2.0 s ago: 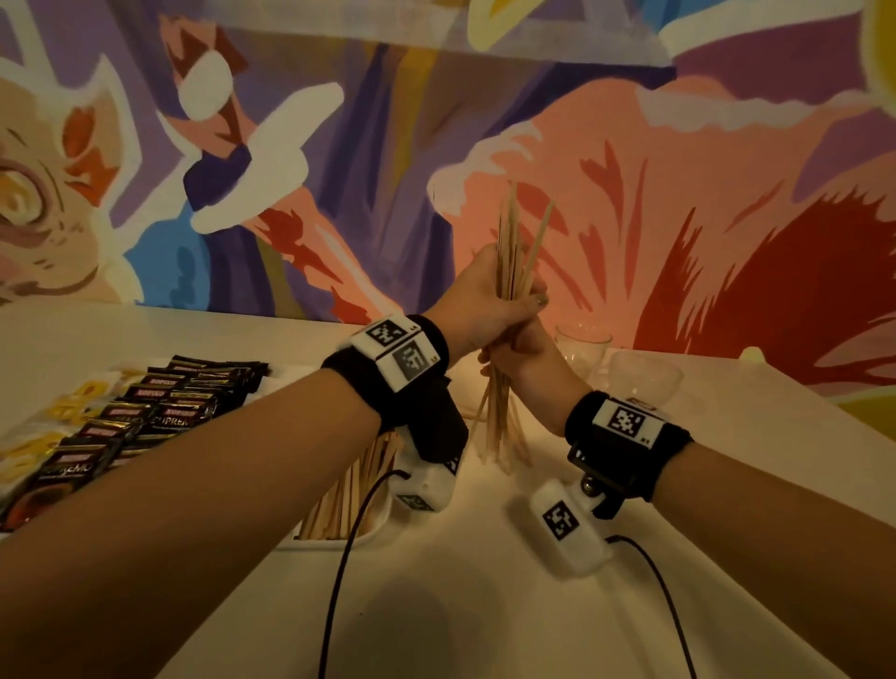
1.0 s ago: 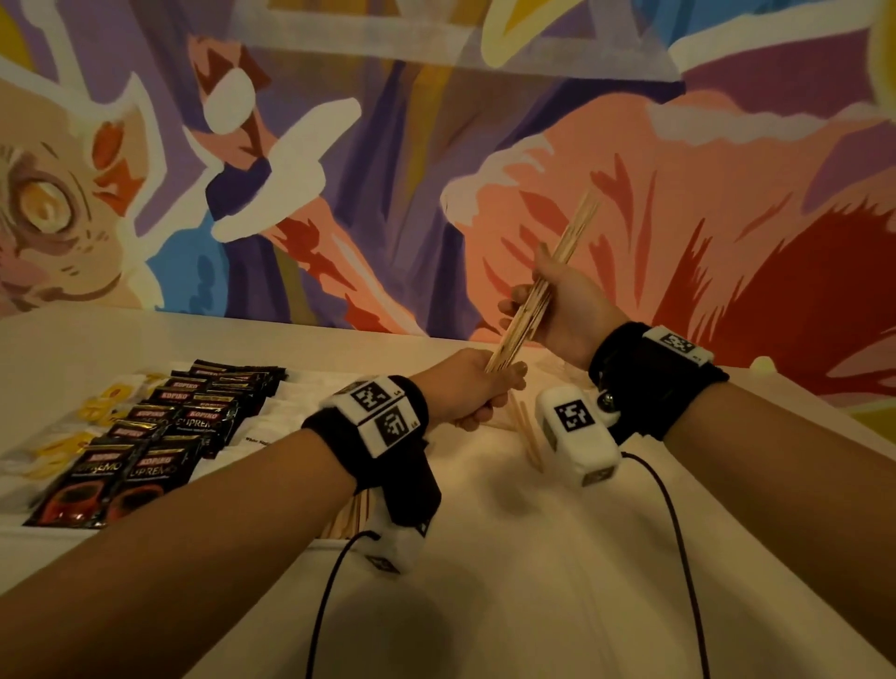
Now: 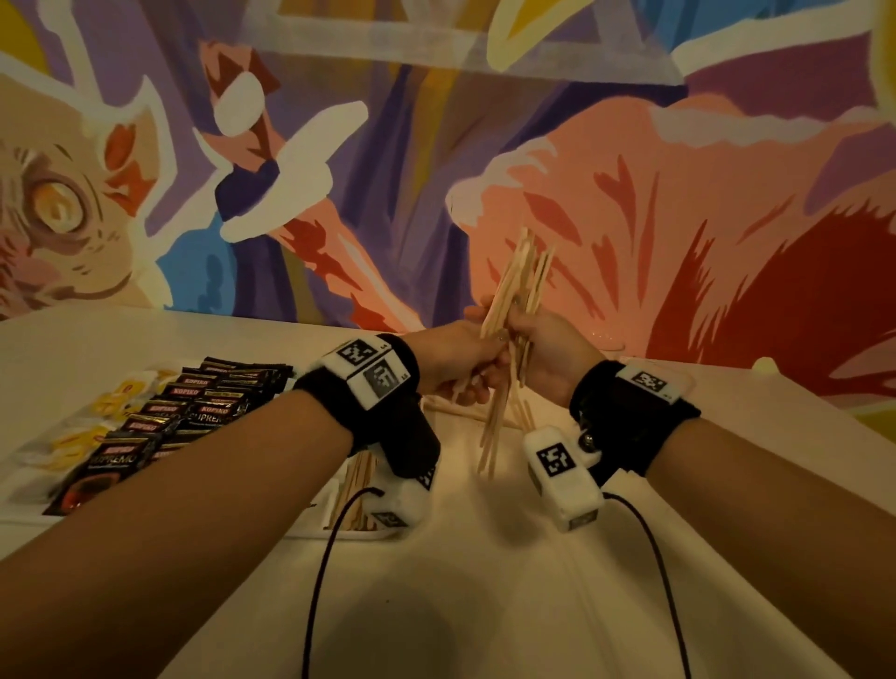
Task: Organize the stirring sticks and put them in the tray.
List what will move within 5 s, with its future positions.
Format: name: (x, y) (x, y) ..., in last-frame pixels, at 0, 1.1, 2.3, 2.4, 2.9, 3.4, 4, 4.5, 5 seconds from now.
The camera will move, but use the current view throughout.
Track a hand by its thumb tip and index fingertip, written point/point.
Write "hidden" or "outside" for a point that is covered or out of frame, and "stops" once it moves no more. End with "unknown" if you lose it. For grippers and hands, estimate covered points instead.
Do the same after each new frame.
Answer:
large bundle of wooden stirring sticks: (510, 336) (487, 345) (483, 392) (481, 395) (455, 361) (392, 419) (398, 443) (394, 441) (391, 434)
left hand: (503, 332)/(505, 358) (531, 290)/(503, 244) (503, 367)/(516, 322) (501, 367)/(515, 311) (457, 306)/(460, 297) (368, 384)/(361, 408) (358, 464)/(343, 466) (370, 455)/(351, 458) (379, 472)/(351, 468)
right hand: (503, 306)/(480, 308) (452, 348)/(461, 357) (457, 385)/(443, 373) (454, 389)/(444, 386) (427, 354)/(409, 344) (358, 409)/(349, 410) (401, 436)/(395, 437) (392, 460)/(389, 455) (397, 456)/(383, 442)

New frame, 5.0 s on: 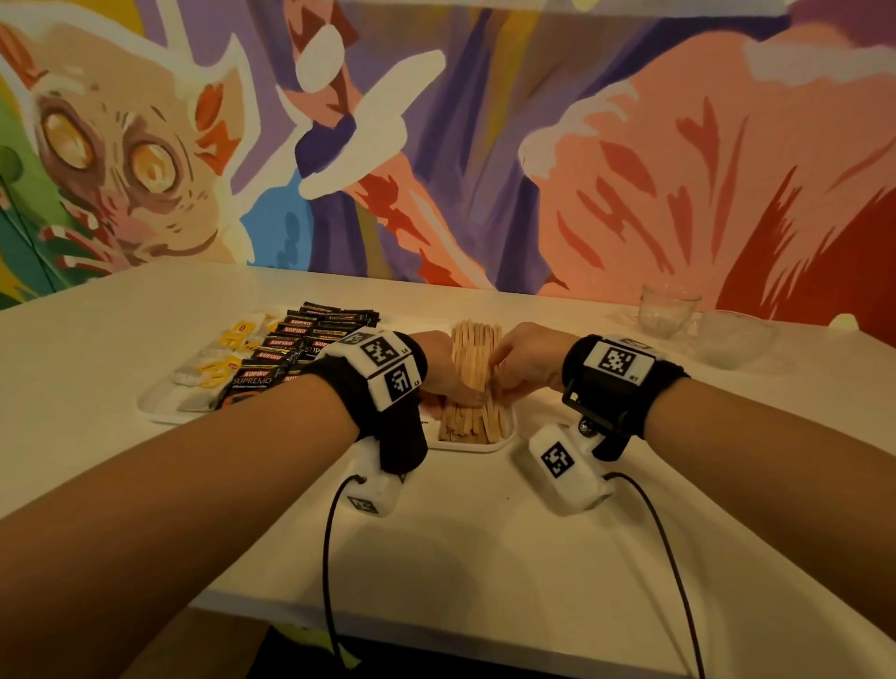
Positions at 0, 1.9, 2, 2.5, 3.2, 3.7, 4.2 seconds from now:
large bundle of wooden stirring sticks: (473, 375) (456, 338) stops
small bunch of wooden stirring sticks: hidden (601, 358) (598, 360) (608, 357) (631, 301) (614, 347) (598, 349)
left hand: (484, 397)/(462, 391) (543, 367)/(539, 372) (542, 358)/(532, 358) (556, 370)/(552, 352) (620, 307)/(627, 304) (600, 351)/(579, 317) (613, 276)/(620, 249)
right hand: (497, 386)/(479, 375) (626, 368)/(641, 361) (616, 372)/(639, 369) (636, 373)/(642, 375) (627, 290)/(606, 289) (596, 319)/(584, 322) (570, 326)/(577, 323)

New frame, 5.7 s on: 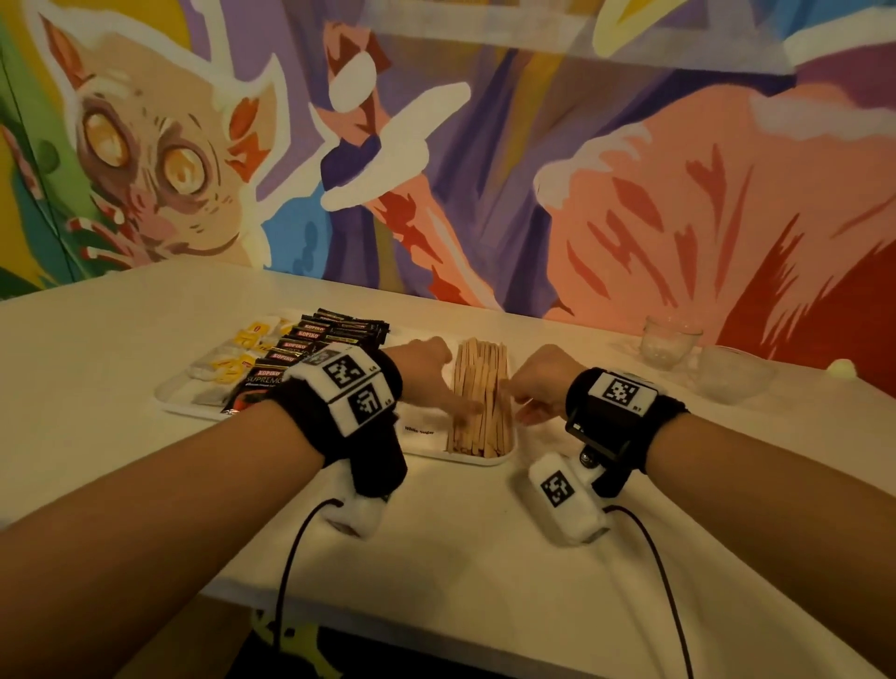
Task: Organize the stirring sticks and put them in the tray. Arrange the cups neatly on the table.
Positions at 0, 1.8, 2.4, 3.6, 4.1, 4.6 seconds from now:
large bundle of wooden stirring sticks: (480, 399) (300, 299) hidden (294, 299) stops
white tray with sachets: (339, 385) (238, 307) (221, 297) stops
clear glass cup with handle: (669, 343) hidden hidden (668, 337) (531, 295) (356, 289)
wide round glass cup: (734, 374) (734, 374) (734, 374) (734, 374) (609, 336) (425, 287)
left hand: (481, 412)/(449, 357) (175, 302)/(166, 302) (356, 287)/(367, 282) (641, 326)/(638, 340) (507, 297)/(514, 305) (332, 293)/(338, 302)
right hand: (500, 390)/(509, 395) (305, 318)/(301, 307) (391, 296)/(390, 296) (657, 345)/(680, 346) (615, 333)/(606, 342) (426, 293)/(418, 298)

